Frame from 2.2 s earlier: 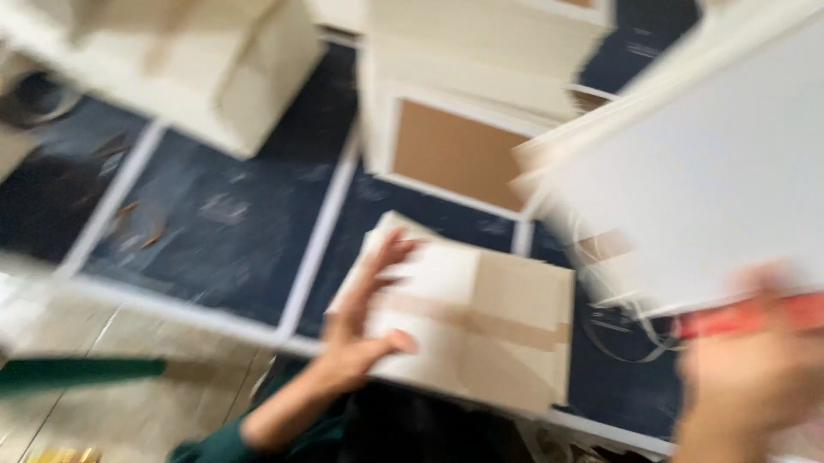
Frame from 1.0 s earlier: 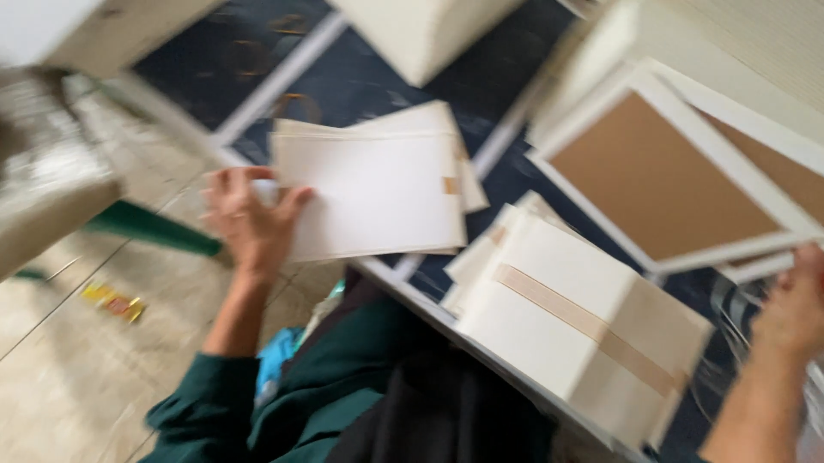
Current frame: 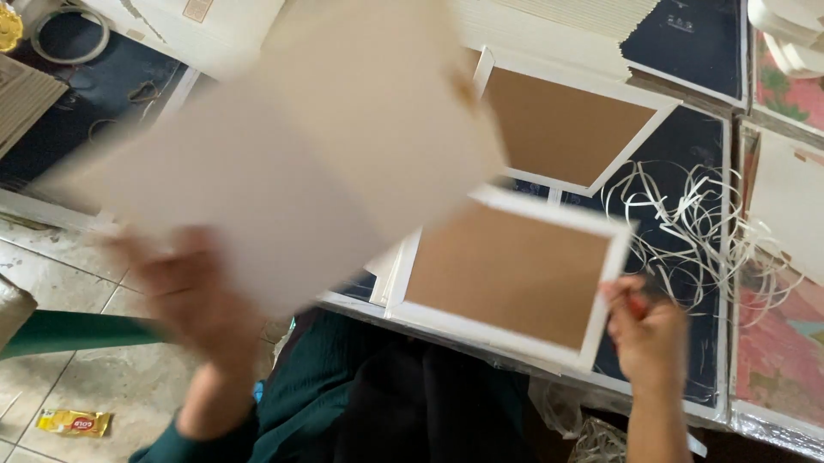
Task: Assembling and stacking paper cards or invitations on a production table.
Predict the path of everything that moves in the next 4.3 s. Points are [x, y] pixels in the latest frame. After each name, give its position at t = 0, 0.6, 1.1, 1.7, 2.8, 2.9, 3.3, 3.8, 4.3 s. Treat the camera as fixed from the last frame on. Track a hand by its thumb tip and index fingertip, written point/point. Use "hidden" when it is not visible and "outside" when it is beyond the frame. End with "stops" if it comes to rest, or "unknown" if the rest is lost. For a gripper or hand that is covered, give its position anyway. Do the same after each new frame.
red utility knife: [637, 304] hidden hidden hidden [731, 336] [693, 338] [650, 344] [624, 350] [619, 340]
cream folded card with patterned band: [290, 161] [536, 276] [442, 224] [357, 132] [602, 260] [558, 260] [529, 280] [515, 284] [494, 283]
left hand: [152, 251]/[173, 245] [457, 279]/[450, 234] [345, 203]/[360, 209] [239, 178]/[243, 154] [452, 267]/[438, 198] [442, 268]/[436, 217] [425, 296]/[436, 252] stops
right hand: [613, 283]/[619, 300] [515, 257]/[512, 212] [541, 314]/[515, 274] [738, 261]/[752, 296] [690, 313]/[696, 322] [663, 317]/[667, 333] [620, 326]/[627, 330] [602, 327]/[611, 335] [588, 326]/[594, 333]

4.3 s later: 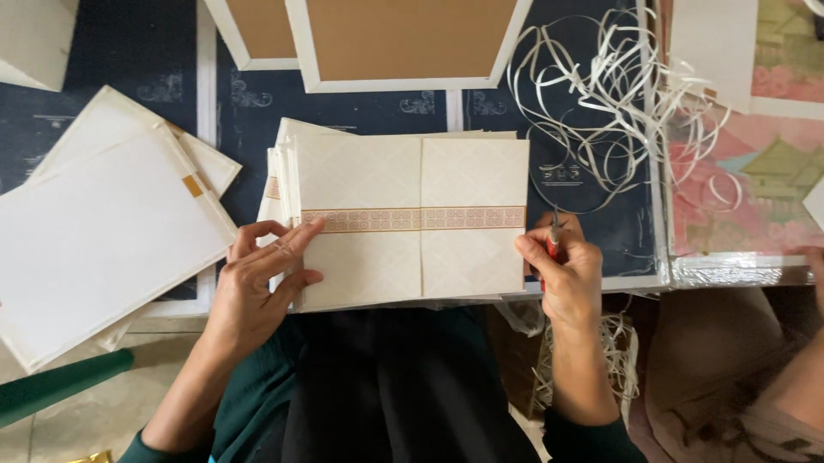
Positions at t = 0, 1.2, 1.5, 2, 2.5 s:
red utility knife: [552, 244] [561, 23] [616, 180] [342, 246] hidden
cream folded card with patterned band: [415, 220] [430, 210] [430, 210] hidden hidden
cream folded card with patterned band: [103, 244] [76, 258] outside [365, 210] [336, 225]
brown board with white border: [406, 32] [429, 2] [457, 149] [413, 290] [413, 290]
left hand: [319, 275]/[319, 222] [38, 273]/outside outside [285, 277]/[257, 227] [241, 272]/[228, 203]
right hand: [519, 239]/[527, 243] [525, 15]/[555, 14] [574, 167]/[590, 174] [369, 266]/[343, 200] [333, 250]/[287, 211]

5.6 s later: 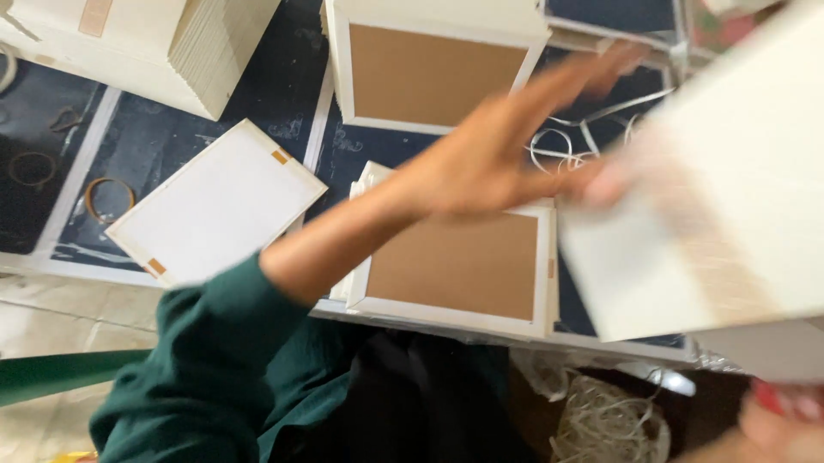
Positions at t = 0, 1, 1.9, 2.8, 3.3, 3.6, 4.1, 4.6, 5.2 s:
red utility knife: hidden [627, 311] [595, 300] [578, 290] [577, 294] [563, 284] [539, 89] [625, 204] [440, 241]
cream folded card with patterned band: hidden [474, 257] [454, 249] [474, 247] [457, 251] [446, 249] [448, 267] [448, 267] hidden
cream folded card with patterned band: [216, 206] [216, 206] [216, 206] [216, 206] [216, 206] [216, 206] [216, 206] [194, 230] [476, 255]
brown board with white border: [435, 80] [435, 80] [435, 80] [435, 80] [435, 80] [435, 80] [434, 79] [502, 150] [453, 319]
left hand: [611, 171]/[623, 45] [384, 255]/[390, 240] [384, 271]/[386, 221] [383, 268]/[384, 219] [385, 269]/[395, 233] [387, 273]/[404, 222] [162, 262]/[49, 252] [147, 281]/[87, 271] [375, 318]/[364, 260]

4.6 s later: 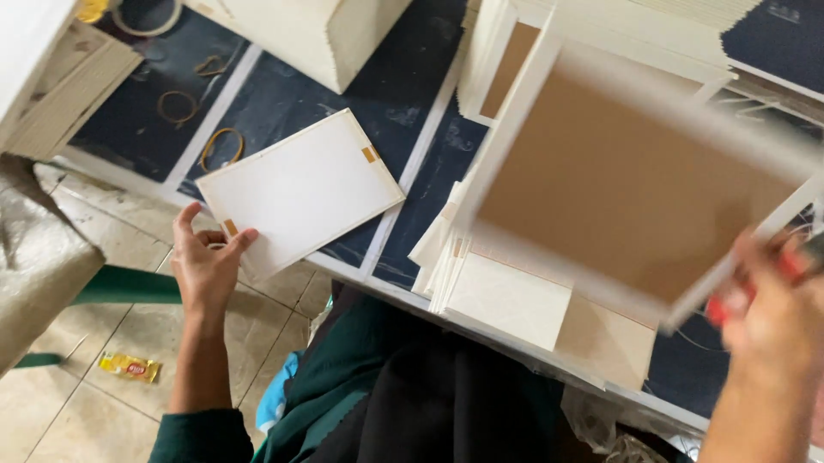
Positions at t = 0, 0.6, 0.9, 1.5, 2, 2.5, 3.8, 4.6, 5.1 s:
red utility knife: [766, 277] [616, 282] hidden hidden hidden [773, 181] hidden [558, 408] hidden
cream folded card with patterned band: [301, 193] [601, 295] [533, 241] [368, 147] [528, 226] [520, 207] [538, 153] [608, 230] [713, 237]
brown board with white border: [637, 186] [601, 367] [601, 367] [601, 367] [601, 367] [601, 367] [601, 367] [601, 367] [552, 332]
left hand: [250, 230]/[203, 208] [482, 332]/[485, 271] [479, 255]/[476, 206] [282, 138]/[284, 144] [457, 212]/[442, 240] [445, 212]/[440, 235] [482, 257]/[454, 170] [539, 313]/[517, 242] [496, 443]/[552, 364]
right hand: [741, 241]/[758, 239] [617, 305]/[644, 248] [561, 301]/[566, 256] unknown

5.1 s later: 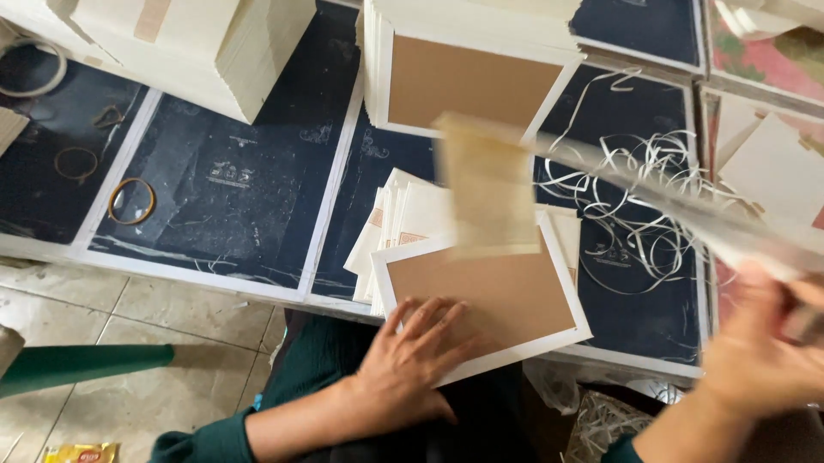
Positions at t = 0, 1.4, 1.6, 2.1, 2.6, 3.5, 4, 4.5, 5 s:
red utility knife: hidden [598, 296] [599, 302] [596, 297] [661, 258] [744, 208] outside [701, 194] [467, 198]
cream folded card with patterned band: [605, 186] [492, 253] [484, 257] [476, 254] [487, 252] [466, 264] [466, 264] hidden hidden
cream folded card with patterned band: [779, 180] [779, 180] [779, 180] [779, 180] [781, 171] [783, 157] outside [597, 148] [371, 102]
cream folded card with patterned band: [736, 129] hidden hidden hidden hidden [740, 126] outside [477, 78] [3, 86]
brown board with white border: [470, 85] [470, 85] [470, 85] [470, 85] [470, 85] [450, 78] [447, 213] [456, 245] [456, 245]
left hand: [453, 414]/[486, 327] [397, 288]/[400, 249] [396, 289]/[398, 248] [396, 287]/[401, 246] [396, 289]/[401, 232] [372, 70]/[357, 64] [336, 196]/[319, 149] [488, 94]/[499, 112] outside
right hand: [760, 260]/[767, 287] [570, 292]/[578, 306] [562, 293]/[575, 302] [557, 291]/[567, 299] [566, 288]/[574, 301] [749, 225]/[776, 195] outside [628, 241]/[628, 235] [481, 200]/[473, 170]

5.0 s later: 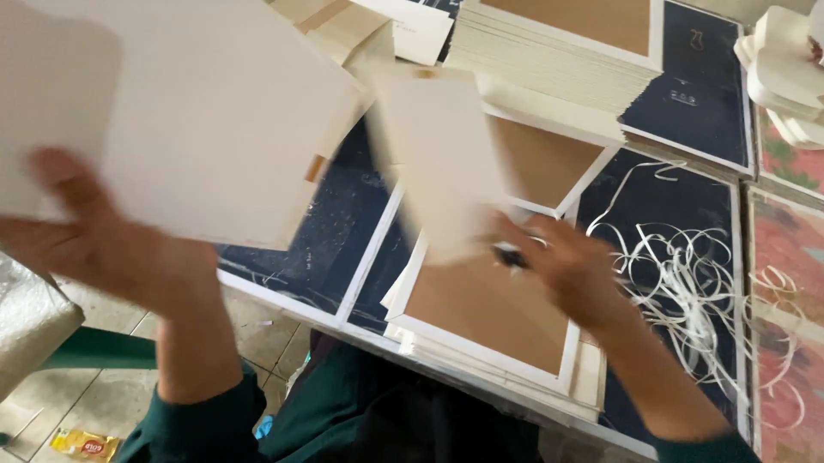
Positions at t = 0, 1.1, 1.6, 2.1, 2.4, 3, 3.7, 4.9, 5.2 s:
red utility knife: [511, 256] hidden hidden hidden hidden hidden [809, 384] hidden hidden
cream folded card with patterned band: [440, 161] [439, 223] [293, 147] [385, 184] [422, 175] [551, 253] [678, 272] [374, 279] [466, 246]
cream folded card with patterned band: [180, 116] [349, 194] [349, 194] [349, 194] [349, 194] [349, 194] [315, 235] [387, 192] [387, 192]
left hand: [82, 157]/[14, 194] [422, 232]/[425, 196] [247, 127]/[232, 175] [318, 153]/[315, 152] [355, 154]/[336, 165] [457, 205]/[467, 185] [235, 300]/[265, 256] [388, 229]/[384, 204] [403, 230]/[399, 205]
right hand: [524, 260]/[520, 232] [481, 302]/[461, 272] [734, 311]/[747, 295] unknown

